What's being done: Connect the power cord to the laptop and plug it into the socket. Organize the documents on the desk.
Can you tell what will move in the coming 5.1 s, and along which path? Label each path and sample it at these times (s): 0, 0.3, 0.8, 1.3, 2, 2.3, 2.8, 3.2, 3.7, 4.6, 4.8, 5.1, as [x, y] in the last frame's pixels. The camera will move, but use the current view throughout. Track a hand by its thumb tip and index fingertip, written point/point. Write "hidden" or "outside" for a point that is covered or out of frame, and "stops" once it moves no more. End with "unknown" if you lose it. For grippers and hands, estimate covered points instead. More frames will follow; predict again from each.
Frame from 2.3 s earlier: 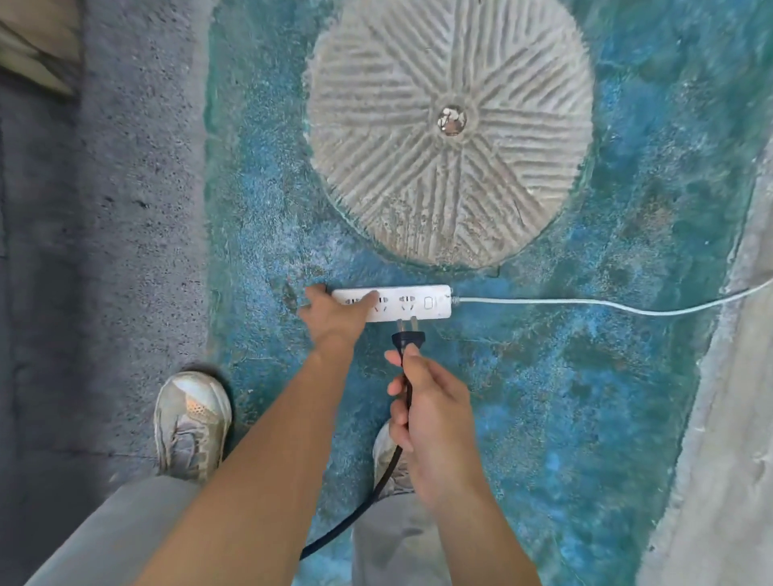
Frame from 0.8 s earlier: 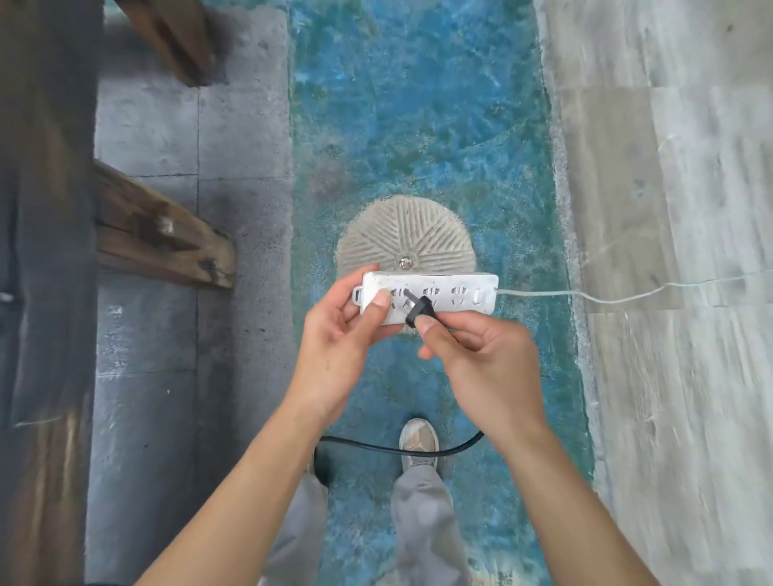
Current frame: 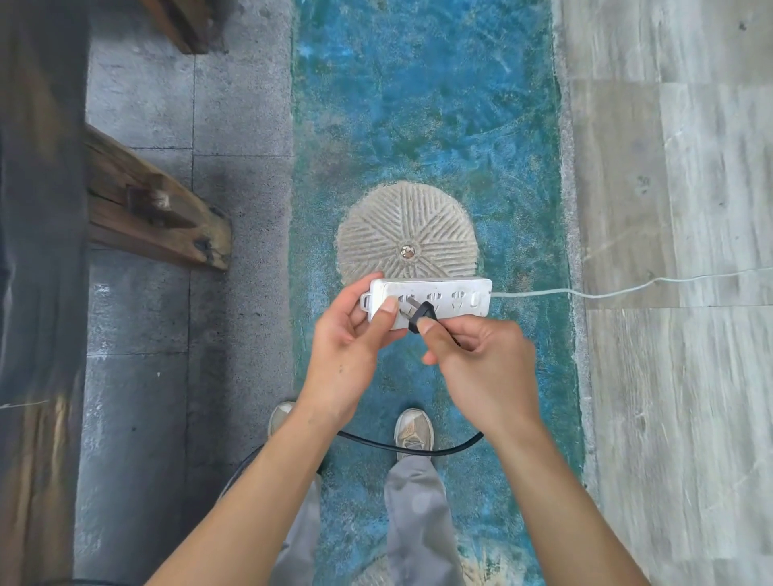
white power strip: [429, 298] [427, 298] [435, 302] [441, 316] [454, 324] [428, 338] [405, 373] [388, 358] [388, 358] hidden hidden hidden
black power cord with plug: [422, 314] [417, 310] [422, 311] [431, 319] [437, 325] [420, 337] [389, 380] [371, 361] [344, 370] hidden hidden hidden
left hand: [390, 303]/[386, 277] [386, 301]/[384, 277] [403, 302]/[401, 277] [424, 311]/[425, 288] [428, 386]/[414, 376] [407, 409]/[392, 433] [348, 420]/[347, 424] [304, 433]/[304, 420] [245, 459]/[251, 430] unknown
right hand: [426, 316]/[423, 340] [420, 311]/[417, 336] [424, 308]/[426, 335] [425, 327]/[442, 365] [445, 335]/[437, 342] [435, 356]/[429, 351] [373, 406]/[364, 401] [343, 412]/[340, 397] [314, 405]/[313, 392] unknown

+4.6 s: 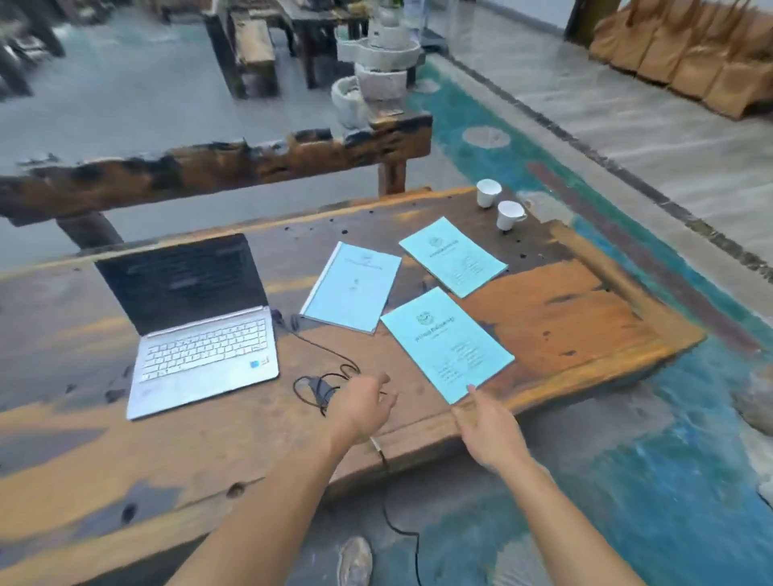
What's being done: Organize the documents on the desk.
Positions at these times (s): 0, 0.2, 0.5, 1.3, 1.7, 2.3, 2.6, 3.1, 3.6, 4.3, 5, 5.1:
green booklet: [447, 344] [447, 344] [447, 344] [447, 346] [445, 352] [416, 329] [411, 322] stops
blue booklet with white spine: [351, 288] [351, 288] [351, 288] [351, 288] [351, 288] [351, 288] [351, 288] [351, 288] [338, 253] [350, 207] [413, 308] [412, 308]
left hand: [395, 389]/[387, 379] [371, 362]/[364, 354] [363, 341]/[353, 340] [428, 329]/[396, 320] [453, 340]/[420, 333] [411, 322]/[394, 309] [409, 312]/[390, 303] [320, 269]/[302, 263] [305, 245]/[299, 249] [332, 216]/[332, 219] [387, 322]/[383, 324] [387, 322]/[380, 323]
right hand: [459, 411]/[471, 387] [426, 371]/[440, 349] [408, 348]/[421, 326] [439, 327]/[433, 306] [448, 335]/[440, 308] [419, 321]/[420, 293] [411, 316]/[416, 289] [359, 278]/[371, 263] [348, 276]/[368, 263] [368, 219]/[359, 233] [436, 303]/[439, 300] [438, 306]/[440, 298]

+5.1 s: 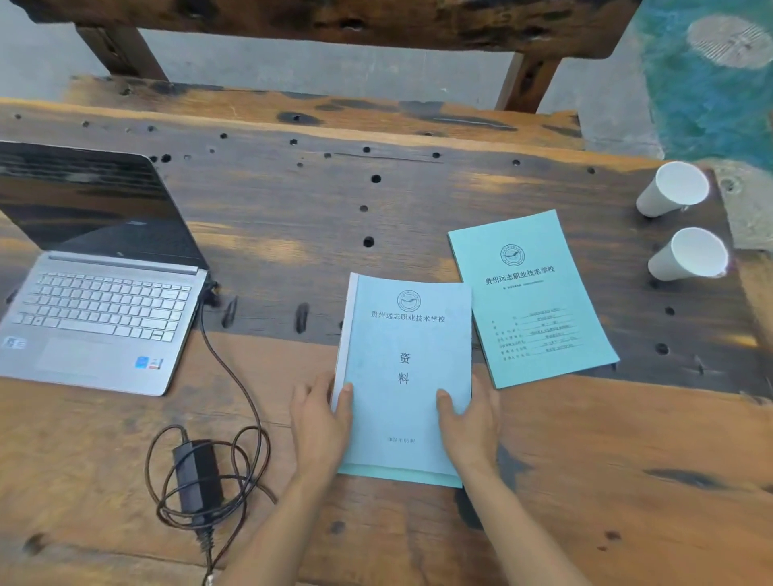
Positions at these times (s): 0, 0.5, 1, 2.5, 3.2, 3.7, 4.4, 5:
green booklet: [401, 475] [386, 462] [319, 394] hidden hidden hidden hidden hidden
blue booklet with white spine: [403, 372] [392, 365] [330, 308] [321, 312] [321, 312] [321, 312] [321, 312] hidden
green booklet: [530, 297] [530, 297] [530, 297] [530, 297] [524, 296] [536, 273] [347, 299] [327, 313]
left hand: [344, 387]/[338, 377] [330, 388]/[335, 380] [273, 329]/[274, 318] [463, 335]/[450, 313] [515, 317]/[509, 305] [520, 312]/[514, 260] [311, 314]/[297, 293] [274, 327]/[264, 318]
right hand: [443, 394]/[458, 375] [433, 393]/[445, 374] [368, 333]/[375, 325] [546, 322]/[567, 304] [566, 333]/[592, 313] [578, 318]/[575, 320] [385, 323]/[395, 307] [359, 341]/[372, 325]

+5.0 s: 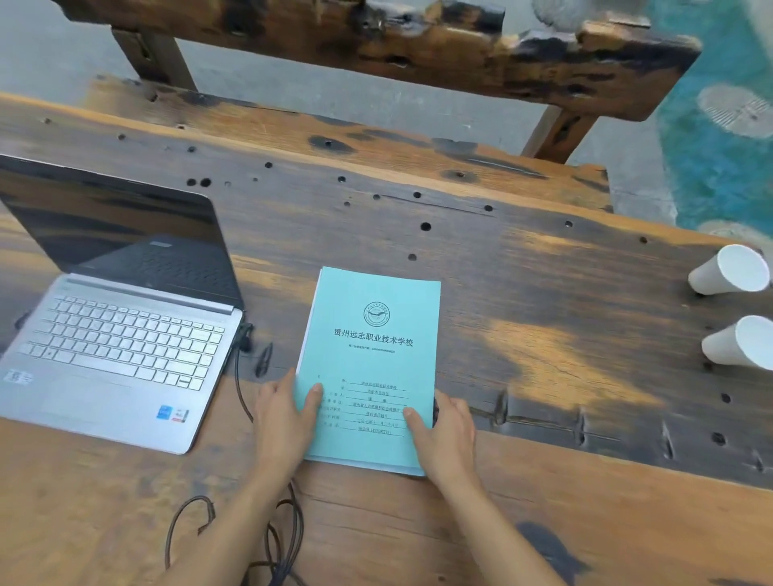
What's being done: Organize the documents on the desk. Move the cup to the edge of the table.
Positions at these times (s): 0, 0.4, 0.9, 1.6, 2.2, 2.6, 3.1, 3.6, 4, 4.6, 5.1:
green booklet: [368, 369] [359, 373] [353, 374] [338, 365] stops
white cup: [742, 343] [742, 343] [742, 343] [742, 343] [742, 343] [741, 340] [748, 349] outside outside outside outside
left hand: [317, 386]/[304, 372] [292, 388]/[290, 376] [288, 385]/[284, 381] [526, 421]/[521, 452] [745, 423]/[722, 394] outside/[754, 328] outside outside outside outside outside
right hand: [409, 409]/[420, 390] [392, 421]/[400, 398] [398, 422]/[417, 397] [701, 528]/[680, 518] outside [762, 375]/outside [767, 378]/outside outside outside outside outside

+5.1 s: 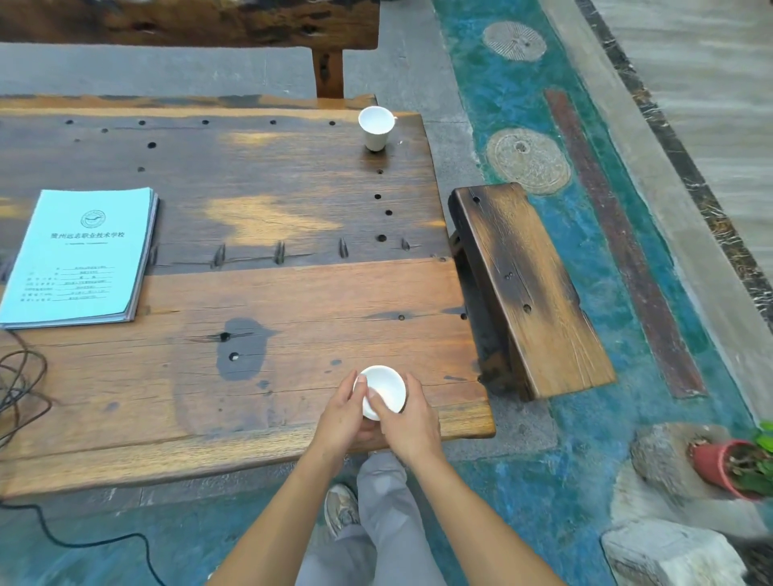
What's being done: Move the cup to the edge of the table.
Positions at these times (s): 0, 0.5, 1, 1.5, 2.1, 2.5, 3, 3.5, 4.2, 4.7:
white cup: [376, 127] [376, 127] [376, 127] [376, 127] [373, 129] [362, 146] [396, 216] [448, 334] [444, 386] [442, 387]
left hand: [363, 375]/[361, 367] [334, 304]/[335, 316] [354, 131]/[349, 151] [358, 112]/[352, 127] [365, 120]/[369, 129] [356, 132]/[352, 148] [386, 192]/[386, 206] [439, 316]/[435, 325] [457, 400]/[444, 380] [458, 406]/[435, 384]
right hand: [369, 388]/[399, 373] [439, 312]/[451, 317] [417, 158]/[433, 149] [381, 140]/[397, 110] [376, 147]/[382, 121] [356, 164]/[369, 126] [383, 234]/[399, 200] [461, 324]/[451, 313] [457, 372]/[448, 363] [448, 368]/[442, 362]

